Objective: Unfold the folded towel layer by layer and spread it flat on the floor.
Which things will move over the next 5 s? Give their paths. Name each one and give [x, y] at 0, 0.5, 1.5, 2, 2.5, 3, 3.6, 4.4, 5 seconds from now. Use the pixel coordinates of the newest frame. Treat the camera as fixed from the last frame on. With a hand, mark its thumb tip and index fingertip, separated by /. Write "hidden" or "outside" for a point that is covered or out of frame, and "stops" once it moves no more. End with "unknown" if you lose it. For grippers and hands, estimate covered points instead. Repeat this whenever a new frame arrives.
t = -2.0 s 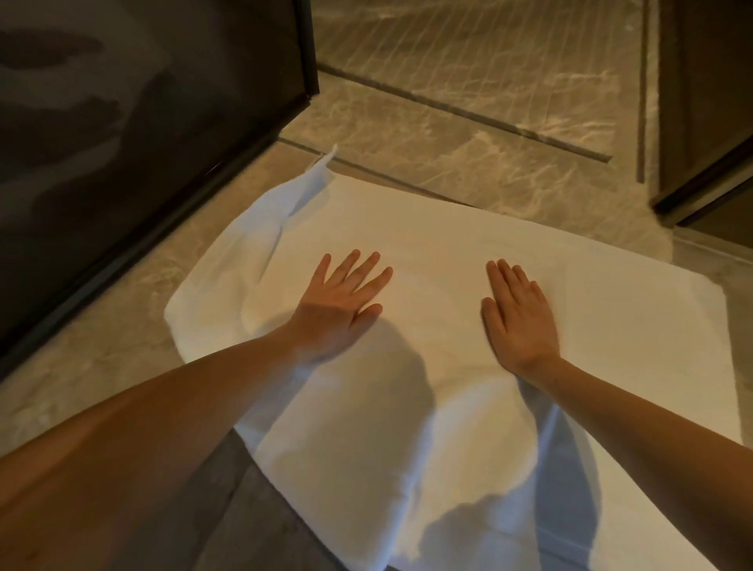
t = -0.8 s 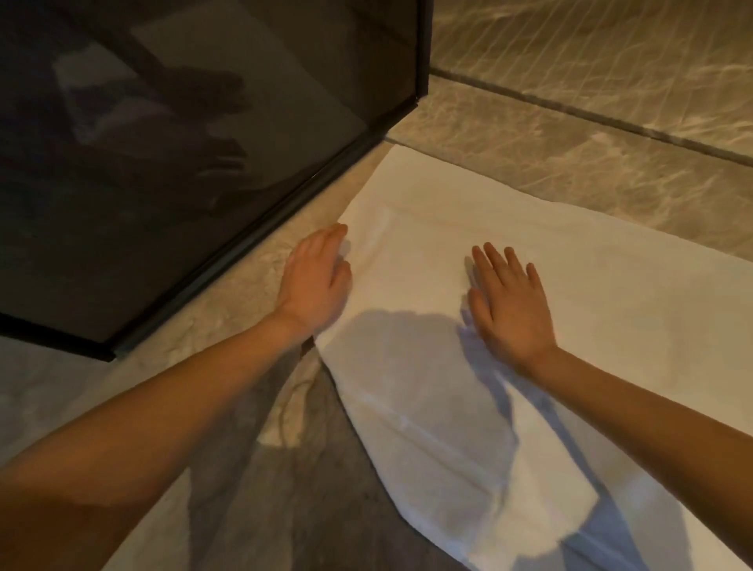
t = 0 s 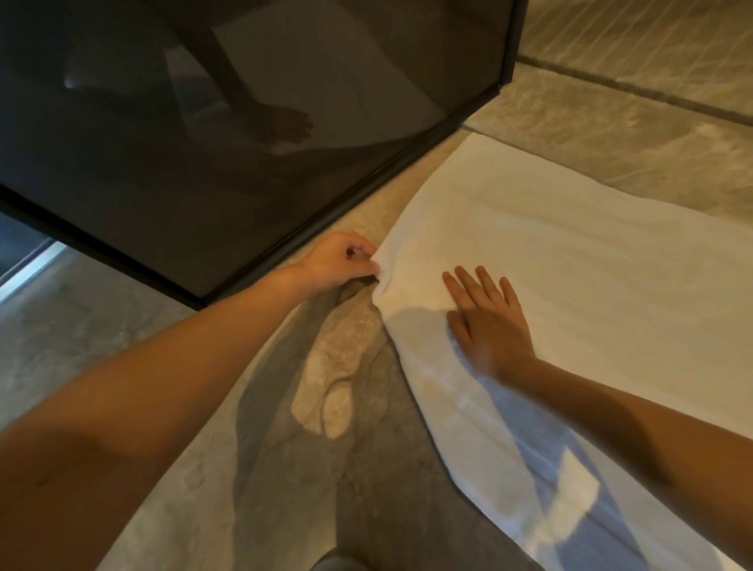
white towel: [600, 371] [591, 374] [625, 362] [599, 355] stops
left hand: [377, 267]/[378, 263] [372, 236]/[365, 242] [463, 255]/[471, 222] [454, 236]/[463, 204] [490, 207]/[499, 179] [490, 209]/[499, 181] [461, 253]/[467, 222] [393, 291]/[403, 257] [397, 326]/[407, 290]
right hand: [453, 311]/[450, 276] [456, 310]/[452, 276] [535, 255]/[551, 224] [505, 238]/[523, 208] [523, 214]/[535, 186] [684, 265]/[714, 242] [508, 267]/[529, 236] [446, 300]/[468, 272] [416, 334]/[444, 303]

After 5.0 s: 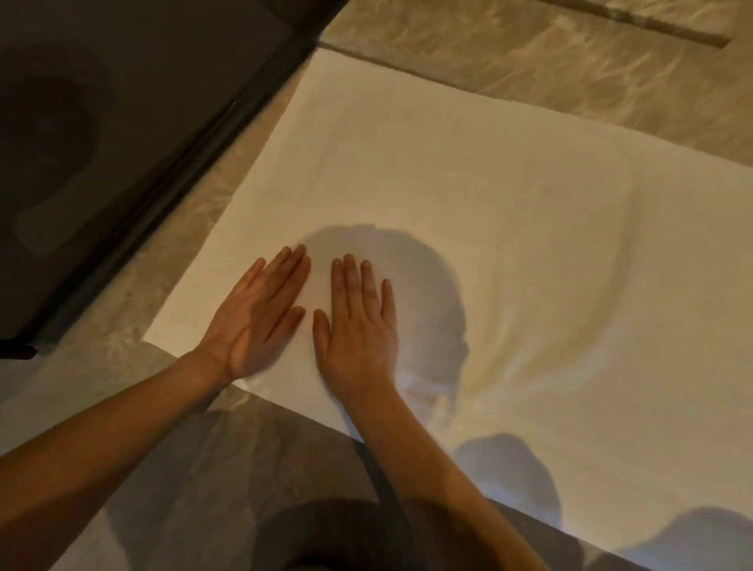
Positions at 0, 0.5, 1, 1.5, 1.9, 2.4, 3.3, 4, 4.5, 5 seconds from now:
left hand: [301, 304]/[302, 259] [352, 318]/[357, 272] [423, 297]/[432, 256] [519, 231]/[535, 190] [517, 233]/[534, 194] [517, 175]/[522, 136] [595, 288]/[611, 250] [557, 371]/[573, 330] [548, 389]/[567, 342] [509, 412]/[528, 361]
right hand: [325, 307]/[347, 264] [439, 340]/[471, 301] [606, 332]/[643, 300] [539, 240]/[558, 204] [675, 285]/[705, 255] [546, 161]/[562, 126] [617, 264]/[635, 229] [590, 334]/[618, 303] [688, 433]/[741, 414] [721, 505]/outside

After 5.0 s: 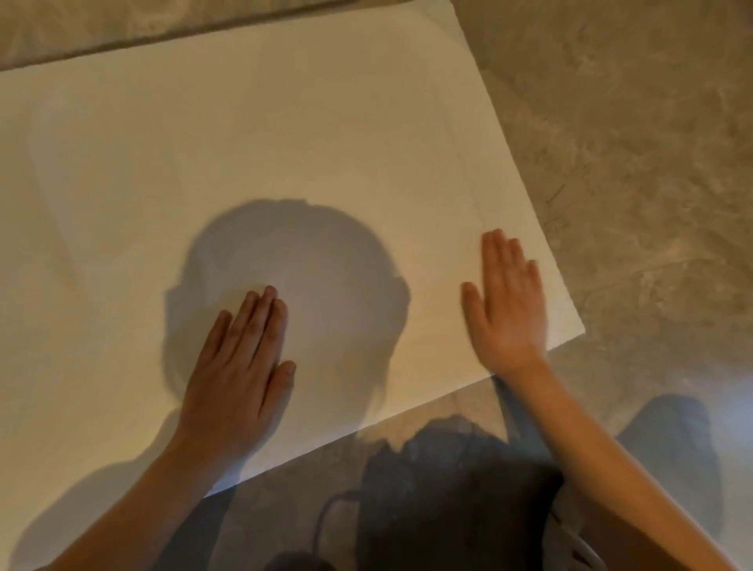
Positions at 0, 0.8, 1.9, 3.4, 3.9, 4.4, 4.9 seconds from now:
left hand: [287, 356]/[274, 300] [307, 221]/[296, 171] [308, 216]/[295, 165] [110, 270]/[75, 225] [29, 297]/outside [171, 343]/[145, 292] [127, 374]/[87, 323]
right hand: [470, 284]/[491, 241] [400, 155]/[401, 113] [353, 91]/[364, 48] [204, 273]/[203, 220] [205, 269]/[199, 214] [193, 285]/[189, 229] [254, 312]/[244, 258]

